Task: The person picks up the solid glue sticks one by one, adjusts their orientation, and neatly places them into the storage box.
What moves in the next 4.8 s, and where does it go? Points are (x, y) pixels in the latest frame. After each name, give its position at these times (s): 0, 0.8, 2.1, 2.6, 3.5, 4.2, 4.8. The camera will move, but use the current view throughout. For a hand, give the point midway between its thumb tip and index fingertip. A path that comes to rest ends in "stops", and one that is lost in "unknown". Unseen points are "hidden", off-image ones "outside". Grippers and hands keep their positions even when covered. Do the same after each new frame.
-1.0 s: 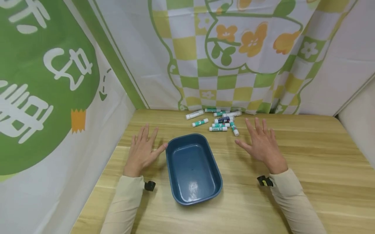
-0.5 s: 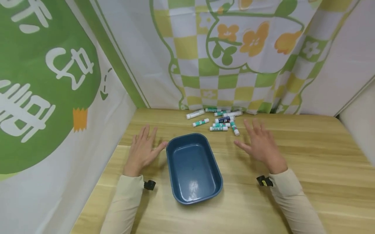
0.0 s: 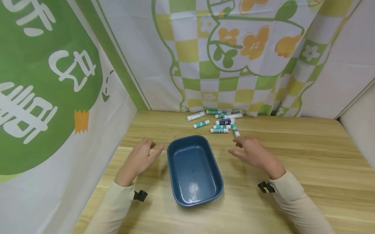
dark blue plastic storage box: (195, 170) (195, 170) (188, 155) stops
green and white glue stick: (236, 131) (236, 131) (236, 131) (236, 131) (235, 129) (236, 129) (231, 120)
left hand: (155, 146) (167, 170) (161, 155) (161, 153) (168, 163) unknown
right hand: (225, 145) (212, 165) (204, 152) (207, 145) (231, 137) (234, 137) (232, 127)

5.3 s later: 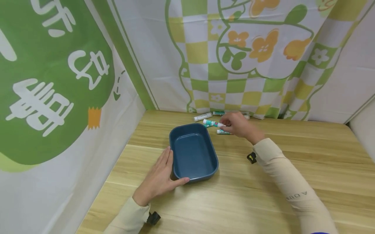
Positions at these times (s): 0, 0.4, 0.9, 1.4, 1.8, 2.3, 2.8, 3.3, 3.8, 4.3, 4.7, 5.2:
green and white glue stick: (213, 124) (196, 130) (189, 134) stops
green and white glue stick: (226, 132) (226, 132) (226, 132) (226, 132) (226, 132) (226, 132) (226, 132) (226, 132) (225, 132) (222, 133) (219, 125) (201, 126)
right hand: (214, 127) (199, 131) (192, 133) (191, 133) (190, 134) (189, 133) (204, 122) (222, 130) (226, 133) (225, 134) (220, 128) (204, 127)

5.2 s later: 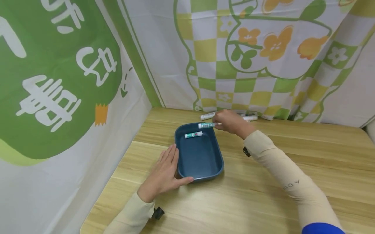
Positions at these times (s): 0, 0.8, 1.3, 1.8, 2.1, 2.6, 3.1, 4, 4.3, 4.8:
green and white glue stick: (207, 125) (194, 138) stops
right hand: (210, 127) (196, 138) (195, 137) (195, 135) (199, 129) (220, 126) (232, 130) (237, 131) (237, 131) (231, 127)

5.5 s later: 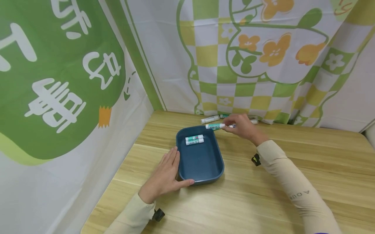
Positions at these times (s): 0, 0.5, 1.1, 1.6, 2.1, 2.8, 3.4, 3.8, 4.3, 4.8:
green and white glue stick: (215, 126) (201, 132) (195, 142) (196, 144) stops
right hand: (216, 127) (202, 131) (195, 140) (197, 142) (198, 144) (205, 129) (214, 127) (217, 129) (218, 128) (215, 124)

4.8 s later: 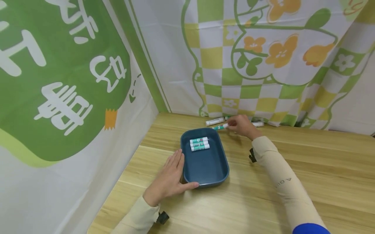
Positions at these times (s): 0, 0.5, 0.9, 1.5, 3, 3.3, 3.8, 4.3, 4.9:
green and white glue stick: (220, 127) (220, 122) (212, 126) (202, 140) (200, 150) stops
right hand: (220, 126) (221, 123) (214, 126) (203, 139) (204, 150) (204, 150) (204, 150) (205, 138) (232, 127)

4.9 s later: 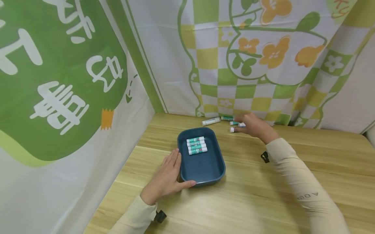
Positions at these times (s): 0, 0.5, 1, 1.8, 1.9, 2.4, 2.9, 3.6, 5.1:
navy and white glue stick: (240, 129) (240, 129) (240, 130) (239, 129) (239, 129) (240, 126) (231, 124) (213, 131) (197, 153)
right hand: (228, 126) (241, 128) (241, 130) (240, 132) (240, 131) (242, 129) (234, 126) (217, 132) (200, 151)

